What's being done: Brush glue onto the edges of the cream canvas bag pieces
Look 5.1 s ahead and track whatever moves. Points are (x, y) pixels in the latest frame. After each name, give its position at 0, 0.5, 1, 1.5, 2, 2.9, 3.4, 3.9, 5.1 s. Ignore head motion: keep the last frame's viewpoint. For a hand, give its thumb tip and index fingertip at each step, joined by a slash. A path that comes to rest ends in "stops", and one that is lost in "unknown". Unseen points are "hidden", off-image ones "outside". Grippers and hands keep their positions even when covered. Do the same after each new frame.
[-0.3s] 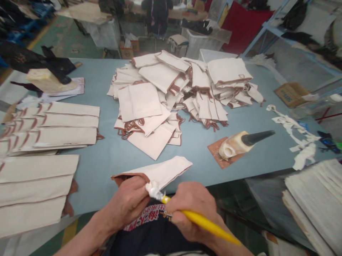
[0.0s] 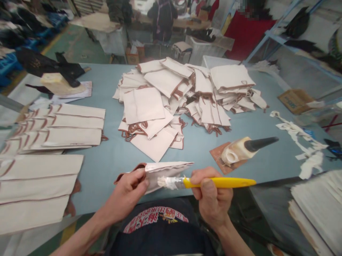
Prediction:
yellow-handled glue brush: (206, 183) (194, 160) (174, 157) (179, 149) (210, 146) (191, 169) (202, 173) (184, 152) (197, 150)
cream canvas bag piece with brown trim: (156, 174) (162, 184) (158, 179) (158, 168) (165, 170) (157, 168) (160, 176) (158, 172) (162, 175)
left hand: (148, 178)/(144, 190) (157, 181)/(151, 184) (156, 175)/(154, 178) (158, 171)/(164, 167) (155, 172)/(156, 182) (155, 168)/(154, 175) (159, 169)/(158, 174) (160, 166)/(163, 171) (158, 177)/(159, 183)
right hand: (202, 181)/(189, 187) (179, 156)/(172, 160) (170, 152)/(164, 158) (175, 147)/(169, 143) (201, 140)/(192, 142) (188, 164)/(176, 171) (184, 164)/(174, 166) (178, 151)/(171, 150) (191, 145)/(183, 147)

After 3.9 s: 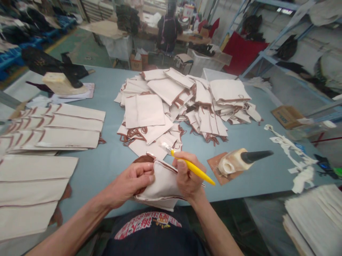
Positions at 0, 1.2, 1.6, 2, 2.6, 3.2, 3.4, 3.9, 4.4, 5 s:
yellow-handled glue brush: (186, 163) (198, 161) (190, 191) (189, 184) (196, 173) (186, 174) (190, 171) (180, 172) (196, 157) (195, 207)
cream canvas bag piece with brown trim: (159, 182) (161, 184) (156, 175) (155, 172) (162, 183) (160, 188) (163, 195) (161, 195) (168, 182) (156, 187)
left hand: (162, 176)/(163, 181) (157, 187)/(158, 193) (153, 185)/(159, 191) (152, 183)/(157, 191) (163, 180)/(161, 186) (160, 183)/(162, 184) (159, 183)/(159, 187) (162, 187)/(165, 183) (155, 193)/(157, 199) (152, 197)/(151, 211)
right hand: (180, 162)/(173, 160) (192, 156)/(184, 157) (182, 181)/(173, 186) (180, 176)/(171, 181) (190, 166)/(179, 176) (182, 166)/(173, 172) (184, 166)/(174, 169) (175, 168)/(169, 163) (193, 153)/(185, 152) (185, 196)/(175, 199)

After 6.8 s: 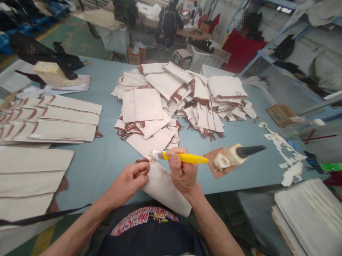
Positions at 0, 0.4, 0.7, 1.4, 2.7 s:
yellow-handled glue brush: (180, 157) (178, 161) (184, 157) (183, 166) (180, 150)
cream canvas bag piece with brown trim: (163, 186) (162, 186) (159, 178) (145, 161) (85, 148)
left hand: (151, 179)/(153, 181) (151, 180)/(150, 184) (146, 173)/(145, 180) (143, 171)/(147, 180) (69, 135)/(71, 138)
right hand: (174, 153)/(166, 157) (172, 157)/(164, 162) (177, 154)/(169, 153) (176, 165)/(167, 170) (178, 143)/(177, 149)

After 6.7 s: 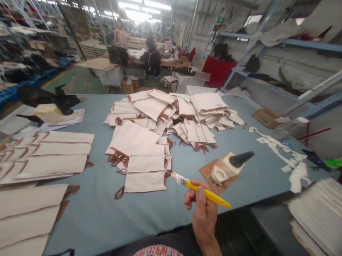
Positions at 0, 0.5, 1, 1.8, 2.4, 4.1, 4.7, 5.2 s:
yellow-handled glue brush: (200, 190) (210, 189) (216, 190) (218, 196) (216, 200) (176, 195) (169, 203) (191, 234)
cream canvas bag piece with brown trim: (145, 173) (145, 173) (145, 173) (149, 172) (149, 169) (108, 239) (125, 215) (148, 231)
right hand: (200, 187)/(190, 185) (210, 186)/(199, 184) (218, 186)/(207, 186) (217, 191)/(209, 192) (216, 195)/(207, 195) (162, 189)/(156, 187) (159, 198)/(154, 197) (170, 237)/(165, 230)

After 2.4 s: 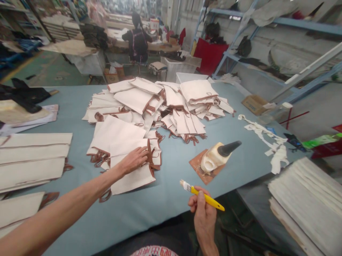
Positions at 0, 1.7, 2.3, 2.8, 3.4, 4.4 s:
yellow-handled glue brush: (201, 195) (153, 204) (145, 214) (168, 248) (208, 210) (216, 165)
cream canvas bag piece with brown trim: (132, 169) outside (80, 246) outside (155, 228) (155, 200)
left hand: (146, 159)/(145, 161) outside (97, 231)/(100, 214) outside (141, 230)/(144, 230) (147, 193)/(145, 191)
right hand: (201, 191)/(193, 190) (137, 198)/(132, 195) (132, 211)/(129, 208) (143, 255)/(141, 244) (211, 211)/(198, 197) (212, 162)/(213, 164)

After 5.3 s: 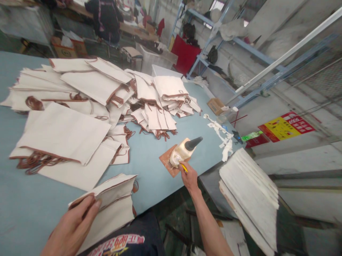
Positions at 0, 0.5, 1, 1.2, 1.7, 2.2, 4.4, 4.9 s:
yellow-handled glue brush: (182, 166) (188, 178) (142, 205) (130, 209) (114, 222) (126, 198) (99, 234) (105, 211)
cream canvas bag piece with brown trim: (108, 206) (109, 208) (80, 235) (55, 232) (47, 231) (71, 229) hidden hidden
left hand: (102, 202)/(97, 213) (91, 205)/(89, 219) (65, 239)/outside outside outside outside/(101, 247) unknown
right hand: (180, 165)/(179, 163) (187, 175)/(184, 175) (152, 185)/(148, 197) (140, 190)/(135, 204) (119, 202)/(118, 214) (126, 196)/(124, 194) (98, 217)/(91, 237) (102, 203)/(100, 217)

